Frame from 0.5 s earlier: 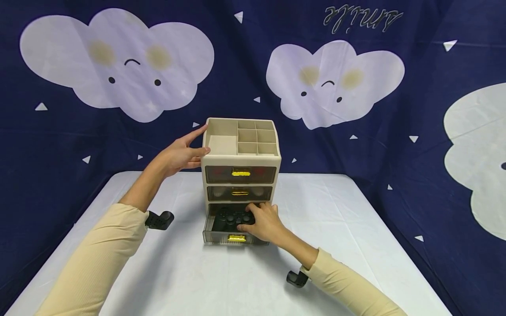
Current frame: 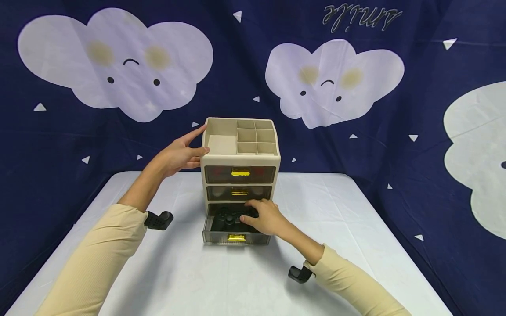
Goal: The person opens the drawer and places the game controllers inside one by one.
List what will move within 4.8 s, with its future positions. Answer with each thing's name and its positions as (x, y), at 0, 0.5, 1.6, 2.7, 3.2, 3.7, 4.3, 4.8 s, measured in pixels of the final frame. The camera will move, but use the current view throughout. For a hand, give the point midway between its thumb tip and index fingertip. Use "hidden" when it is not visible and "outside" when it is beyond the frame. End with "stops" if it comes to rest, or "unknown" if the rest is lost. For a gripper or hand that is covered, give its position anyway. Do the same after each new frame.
black game controller: (235, 218) (235, 218) (236, 219) (238, 215) (237, 211) (237, 207) hidden hidden
translucent drawer with gold handle: (236, 236) (236, 236) (236, 236) (239, 230) (238, 224) (238, 217) (238, 212) (238, 209)
right hand: (243, 212) (241, 213) (238, 250) (242, 237) (241, 229) (241, 221) (242, 218) (242, 215)

